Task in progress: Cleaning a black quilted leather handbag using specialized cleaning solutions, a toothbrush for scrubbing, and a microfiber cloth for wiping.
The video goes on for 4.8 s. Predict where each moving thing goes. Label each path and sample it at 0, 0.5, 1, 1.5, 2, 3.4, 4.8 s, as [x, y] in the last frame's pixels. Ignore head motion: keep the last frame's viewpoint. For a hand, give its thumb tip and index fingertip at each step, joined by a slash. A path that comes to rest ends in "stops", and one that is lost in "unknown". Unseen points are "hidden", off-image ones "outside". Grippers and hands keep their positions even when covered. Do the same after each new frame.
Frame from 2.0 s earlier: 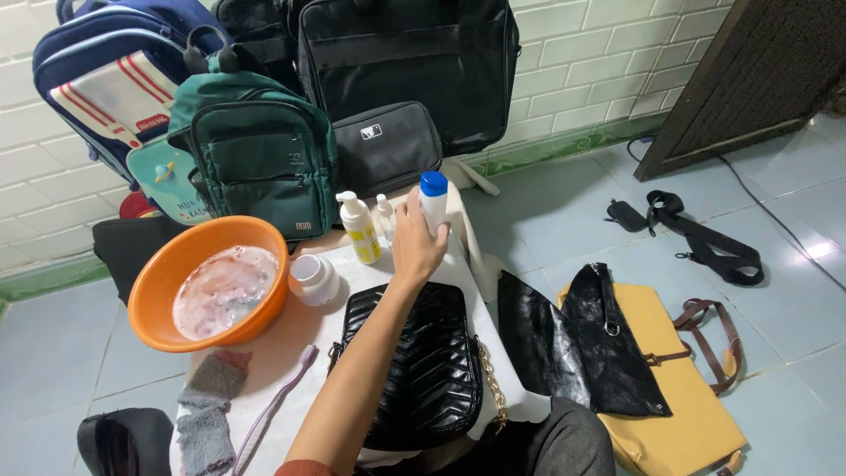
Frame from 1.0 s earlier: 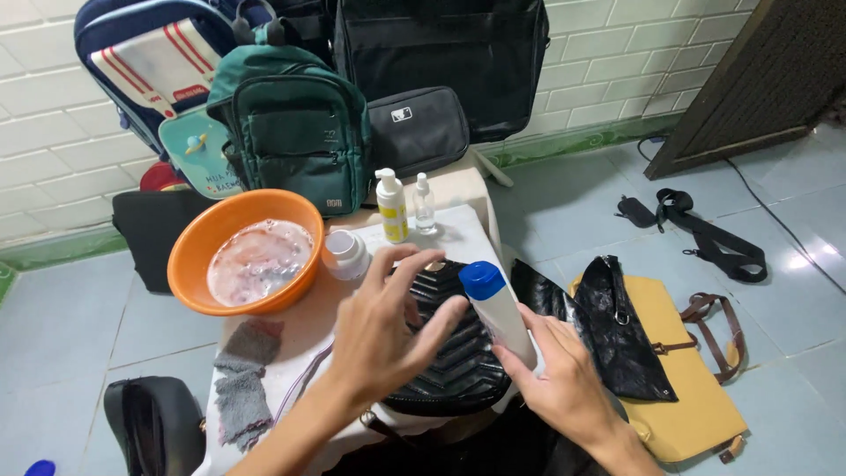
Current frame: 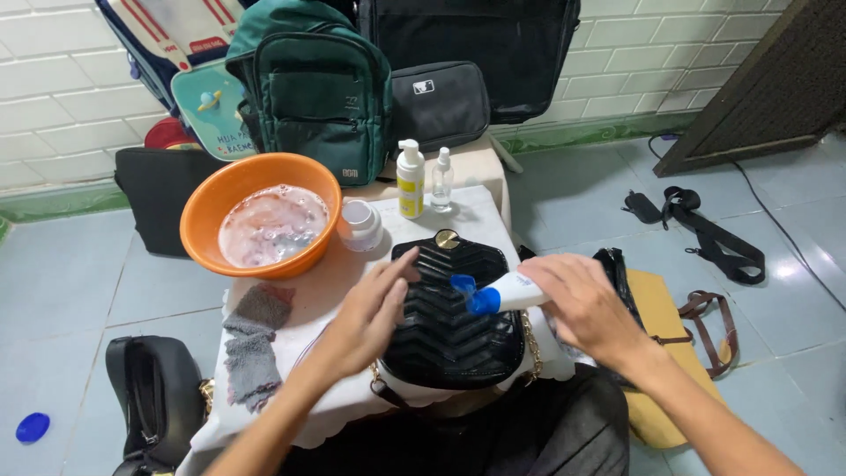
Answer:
white bottle with blue flip cap: [518, 291] [499, 278] [371, 320] [264, 336] [334, 294] [427, 277] [378, 290]
purple and white toothbrush: [305, 352] [305, 352] [305, 352] [329, 338] [462, 353] [462, 323] [501, 318]
left hand: [403, 288]/[421, 249] [393, 340]/[390, 311] [391, 342]/[365, 289] [275, 347]/[257, 305] [335, 312]/[332, 271] [406, 298]/[418, 258] [372, 315]/[376, 271]
right hand: [535, 294]/[516, 269] [529, 280]/[499, 253] [398, 334]/[378, 279] [300, 367]/[319, 370] [463, 382]/[474, 331] [485, 352]/[480, 331] [521, 344]/[511, 322]

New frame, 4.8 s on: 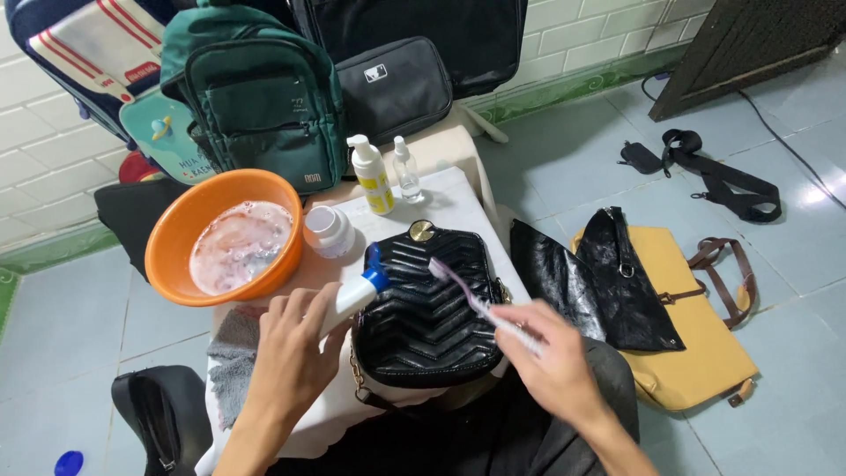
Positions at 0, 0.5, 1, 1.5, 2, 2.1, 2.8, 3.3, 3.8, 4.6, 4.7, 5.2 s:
white bottle with blue flip cap: [346, 300] [352, 317] [365, 320] [373, 304] [369, 296] [369, 296] [368, 296] [367, 300] [352, 299] [336, 296] [338, 291] [426, 220]
purple and white toothbrush: [484, 308] [496, 327] [503, 348] [481, 340] [500, 334] [499, 333] [498, 334] [477, 321] [454, 327] [496, 341] [504, 340] [504, 347]
left hand: [345, 327]/[340, 282] [348, 342]/[341, 296] [358, 345]/[358, 298] [355, 320]/[366, 280] [353, 306]/[368, 271] [355, 305]/[368, 272] [353, 306]/[366, 274] [351, 308]/[364, 275] [353, 320]/[351, 279] [350, 320]/[295, 236] [353, 319]/[296, 230] [443, 212]/[428, 145]
right hand: [502, 335]/[490, 313] [529, 353]/[505, 333] [538, 366]/[519, 350] [500, 363]/[486, 344] [510, 360]/[494, 343] [510, 360]/[494, 343] [508, 361]/[494, 344] [474, 350]/[468, 323] [464, 363]/[453, 337] [527, 380]/[507, 353] [532, 379]/[514, 352] [525, 378]/[510, 355]

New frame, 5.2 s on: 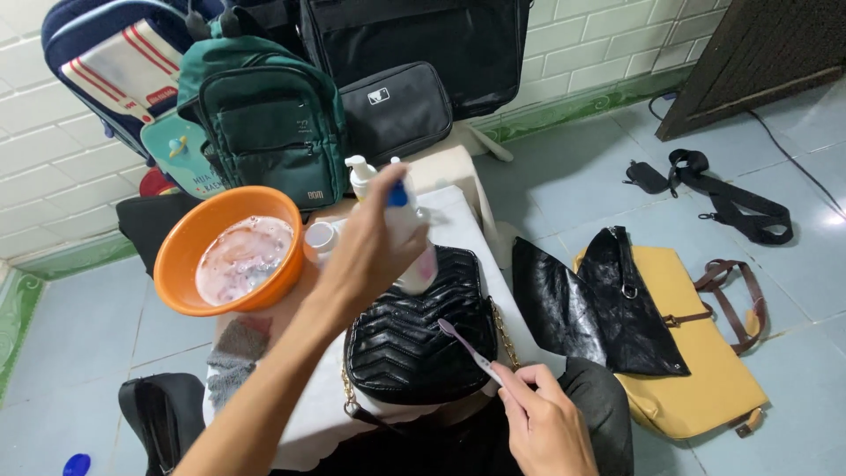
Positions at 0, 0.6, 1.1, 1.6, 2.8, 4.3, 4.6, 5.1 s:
white bottle with blue flip cap: [408, 238] [447, 164] [438, 159] [428, 168] stops
purple and white toothbrush: [484, 364] [480, 363] [481, 364] [478, 356] [418, 322] [442, 293] [416, 285] [432, 282]
black quilted leather handbag: [418, 325] [418, 325] [418, 325] [418, 325] [432, 340] [409, 337] stops
left hand: [424, 231]/[406, 167] [461, 175]/[451, 127] [451, 170]/[443, 118] [433, 191]/[394, 129] [366, 322]/[361, 345] [350, 328]/[353, 348] stops
right hand: [507, 396]/[493, 372] [502, 398]/[492, 373] [505, 402]/[492, 372] [501, 390]/[489, 361] [439, 338]/[434, 322] [452, 322]/[447, 308] [428, 314]/[419, 295] [440, 312]/[433, 295]

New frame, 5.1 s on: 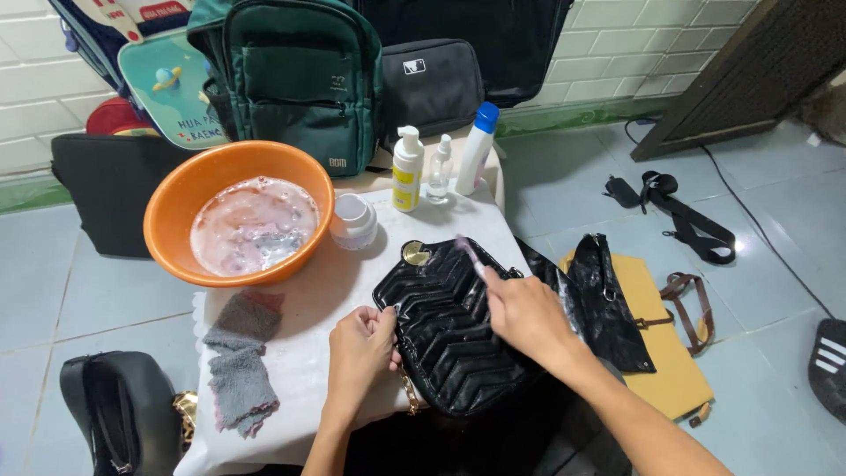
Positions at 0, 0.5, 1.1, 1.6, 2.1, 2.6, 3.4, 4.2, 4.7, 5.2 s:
purple and white toothbrush: [482, 271] [490, 297] [477, 367] [441, 329] [432, 298] [440, 285] [465, 293] [462, 314] [482, 316] [509, 303]
left hand: [392, 311]/[392, 333] [392, 313]/[391, 335] [392, 314]/[392, 337] [389, 318]/[394, 334] [388, 322]/[396, 335] [388, 321]/[397, 334] [392, 324]/[396, 333] stops
right hand: [492, 302]/[480, 284] [518, 325]/[493, 299] [508, 397]/[484, 366] [464, 357]/[449, 331] [450, 332]/[425, 307] [456, 320]/[431, 299] [483, 310]/[461, 294] [493, 328]/[470, 308] [506, 347]/[489, 320] [526, 337]/[503, 303]

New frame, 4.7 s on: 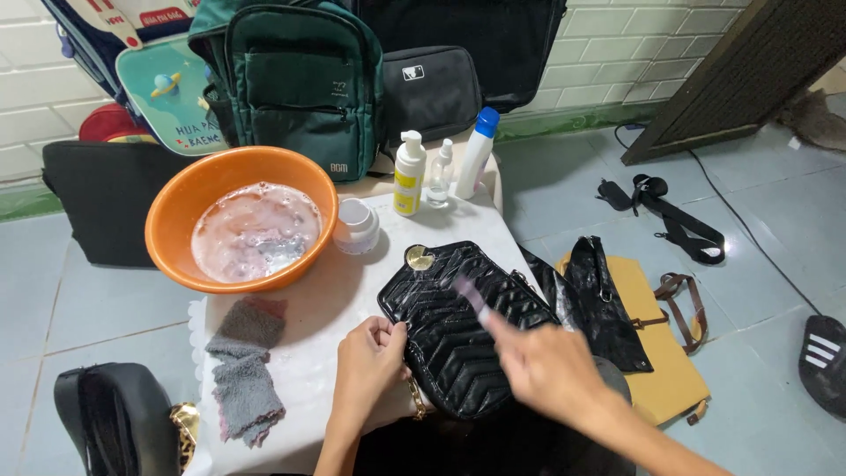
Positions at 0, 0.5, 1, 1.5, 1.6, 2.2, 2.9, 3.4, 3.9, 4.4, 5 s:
purple and white toothbrush: [486, 316] [512, 304] [493, 316] [443, 349] [463, 311] [444, 311] [426, 321] [458, 326] [499, 279] [480, 269] [501, 312]
left hand: [402, 330]/[401, 344] [400, 330]/[400, 345] [401, 331]/[403, 346] [401, 330]/[404, 344] [399, 330]/[402, 344] [443, 384]/[406, 339] stops
right hand: [510, 347]/[492, 321] [529, 337]/[506, 304] [518, 344]/[500, 316] [473, 369]/[451, 340] [487, 342]/[469, 315] [471, 348]/[443, 325] [462, 333]/[432, 309] [490, 350]/[467, 323] [512, 307]/[490, 279] [496, 305]/[477, 280] [527, 351]/[506, 327]

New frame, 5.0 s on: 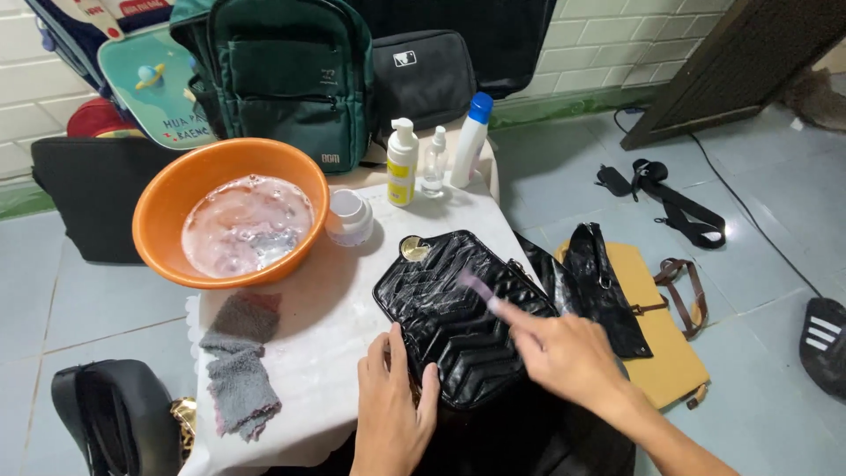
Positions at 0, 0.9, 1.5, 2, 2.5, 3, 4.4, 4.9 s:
purple and white toothbrush: [496, 304] [462, 332] [464, 381] [523, 342] [522, 358] [488, 351] [512, 287] [547, 377]
black quilted leather handbag: [461, 319] [467, 320] [468, 321] [464, 321] [465, 320] [465, 319] [460, 320] [474, 332]
left hand: [434, 376]/[399, 330] [418, 365]/[400, 329] [420, 368]/[400, 329] [418, 369]/[401, 326] stops
right hand: [522, 343]/[501, 319] [486, 374]/[461, 346] [499, 420]/[478, 378] [535, 392]/[518, 350] [557, 389]/[530, 353] [524, 372]/[498, 339] [536, 327]/[522, 293] [582, 423]/[563, 375]

